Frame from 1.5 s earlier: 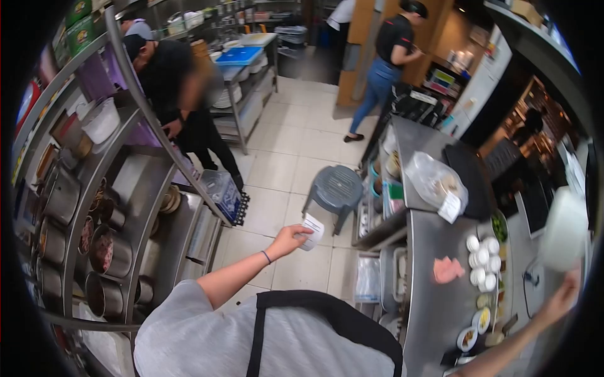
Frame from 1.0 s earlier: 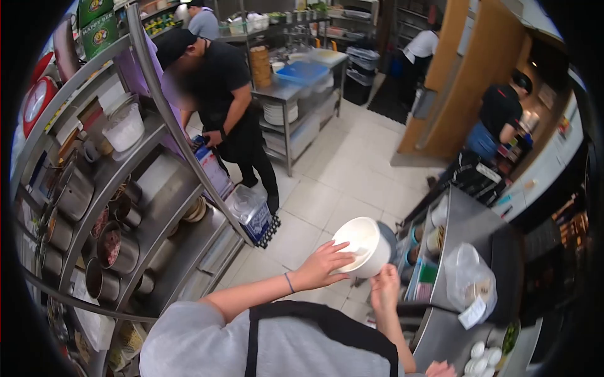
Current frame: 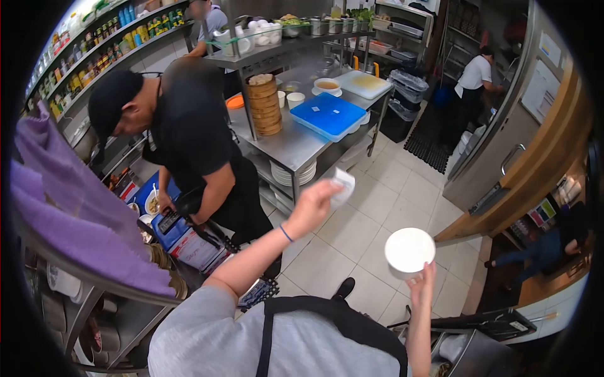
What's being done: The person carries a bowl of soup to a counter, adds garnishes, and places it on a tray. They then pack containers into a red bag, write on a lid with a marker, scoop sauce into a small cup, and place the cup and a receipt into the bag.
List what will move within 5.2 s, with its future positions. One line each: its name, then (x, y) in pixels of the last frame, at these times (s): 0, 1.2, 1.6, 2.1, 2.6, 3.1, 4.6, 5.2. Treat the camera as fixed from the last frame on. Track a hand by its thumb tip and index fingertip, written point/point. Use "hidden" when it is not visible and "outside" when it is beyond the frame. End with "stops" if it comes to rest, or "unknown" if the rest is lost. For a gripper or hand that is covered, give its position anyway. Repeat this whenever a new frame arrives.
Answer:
white paper order ticket: (342, 187) (353, 86) (359, 26) outside hidden hidden hidden hidden
empty white paper bowl: (410, 252) (328, 97) stops
white bowl of soup on a saucer: (327, 87) (327, 87) (327, 87) (327, 87) (327, 87) (328, 86) (357, 74) (387, 142)
left hand: (326, 197)/(342, 186) (341, 78)/(347, 82) (346, 77)/(344, 78) (351, 88)/(348, 89) (358, 83)/(355, 84) (312, 86)/(309, 92) (352, 74)/(345, 81) (394, 154)/(385, 169)
right hand: (426, 263)/(431, 256) (354, 85)/(352, 78) (364, 26)/(360, 23) outside (349, 45)/(346, 46) (339, 78)/(334, 81) (354, 67)/(345, 70) (371, 127)/(362, 135)

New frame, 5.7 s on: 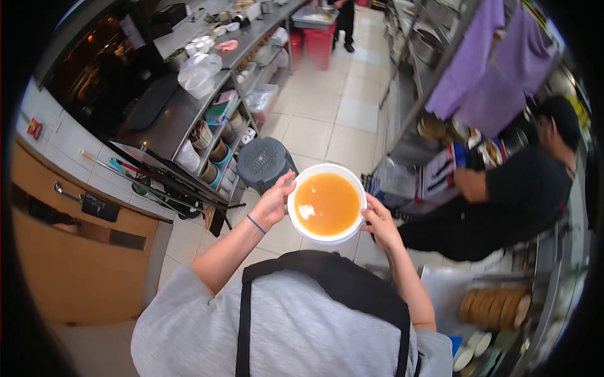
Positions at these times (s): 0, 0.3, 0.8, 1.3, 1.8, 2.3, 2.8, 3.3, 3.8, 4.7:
white bowl of soup on a saucer: (327, 204) (317, 142) (301, 73) (290, 41) (263, 32) (245, 28) (240, 32) stops
left hand: (295, 181)/(295, 173) (287, 122)/(286, 121) (278, 60)/(277, 63) (271, 37)/(268, 42) (247, 30)/(245, 35) (233, 28)/(234, 28) (229, 32)/(229, 35) (231, 27)/(231, 30) (230, 26)/(230, 28) (230, 21)/(231, 23)
right hand: (362, 209)/(363, 193) (346, 134)/(345, 126) (321, 62)/(321, 62) (303, 28)/(299, 29) (273, 21)/(270, 23) (251, 19)/(248, 22) (243, 23)/(240, 28) (194, 34)/(194, 35) (195, 40)/(194, 42) (195, 26)/(193, 28)

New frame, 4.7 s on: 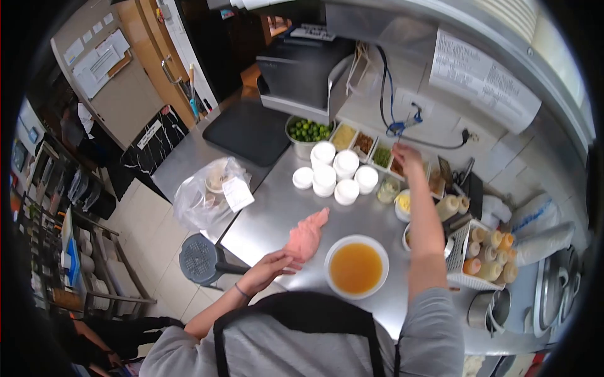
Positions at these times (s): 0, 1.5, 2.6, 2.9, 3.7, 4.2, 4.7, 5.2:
pink cleaning cloth: (307, 236) (307, 236) (307, 236) (307, 236) (307, 236) (309, 237) (285, 244) (298, 235)
left hand: (290, 255)/(299, 256) (296, 263)/(304, 261) (283, 246)/(290, 245) (281, 252)/(288, 251) (287, 249)/(294, 248) (304, 233)/(308, 226) (275, 252)/(281, 243) unknown
right hand: (396, 143)/(396, 141) (373, 178)/(371, 174) (371, 135)/(369, 134) (370, 137)/(367, 132) (378, 175)/(378, 172) (373, 256)/(376, 254) (295, 241)/(297, 232) (287, 250)/(290, 246)

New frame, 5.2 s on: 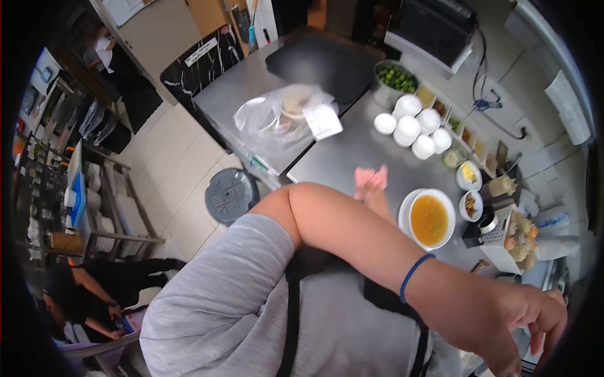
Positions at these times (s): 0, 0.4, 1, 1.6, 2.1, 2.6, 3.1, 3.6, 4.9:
white bowl of soup on a saucer: (428, 220) (428, 220) (428, 220) (428, 220) (428, 220) (429, 220) (409, 167) (332, 66) (327, 65)
pink cleaning cloth: (370, 179) (410, 212) (463, 261) (453, 255) stops
right hand: (361, 193)/(363, 189) (412, 256)/(409, 242) (461, 274)/(465, 261) (463, 250)/(467, 238) (454, 232)/(452, 226) (453, 230)/(451, 223) (444, 171)/(439, 165) (363, 66)/(362, 67) (372, 101)/(368, 98)

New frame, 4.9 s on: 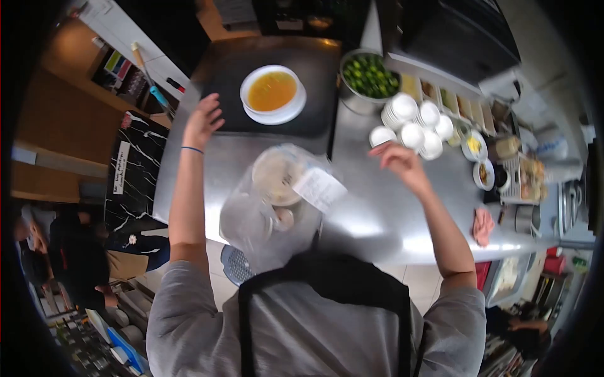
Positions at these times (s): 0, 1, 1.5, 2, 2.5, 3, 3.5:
pink cleaning cloth: (482, 226) (466, 217) (388, 256) (489, 290) (476, 218) (451, 222) (375, 239)
left hand: (214, 98)/(218, 94) (304, 264)/(302, 254) (389, 247)/(387, 239) (377, 231)/(374, 224) (376, 250)/(372, 242) (369, 252)/(367, 245) (355, 266)/(352, 260)
right hand: (387, 159)/(383, 160) (461, 216)/(469, 203) (382, 259)/(382, 254) (496, 277)/(496, 273) (469, 216)/(479, 210) (455, 221)/(446, 216) (374, 241)/(368, 232)

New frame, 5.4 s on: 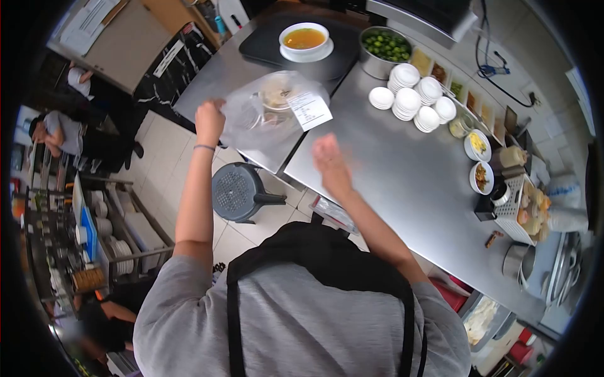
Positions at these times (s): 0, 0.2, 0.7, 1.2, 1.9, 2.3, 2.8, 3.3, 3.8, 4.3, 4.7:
pink cleaning cloth: (327, 151) (331, 154) (448, 178) stops
clear plastic bag: (267, 115) (256, 110) (259, 119) (255, 112) (264, 108) (264, 112) (261, 108) (280, 121) (268, 129) (268, 120) (281, 131)
lidded white takeout tub with writing and receipt: (280, 94) (280, 94) (280, 94) (280, 94) (280, 94) (280, 94) (276, 91) (345, 94) (411, 135) stops
left hand: (217, 109)/(224, 100) (207, 93)/(214, 87) (227, 127)/(227, 115) (215, 106)/(218, 94) (221, 108)/(217, 103) (227, 102)/(226, 101) (240, 86)/(238, 82) (243, 91)/(239, 89) (236, 85)/(233, 85) (207, 92)/(217, 97) (238, 113)/(245, 114)
right hand: (327, 155)/(328, 149) (336, 161)/(332, 158) (427, 144)/(434, 133) (283, 88)/(274, 85) (252, 95)/(254, 95) (291, 69)/(292, 70) (284, 65)/(284, 62) (371, 65)/(367, 63) (302, 85)/(294, 78) (265, 98)/(267, 99) (276, 95)/(275, 89)

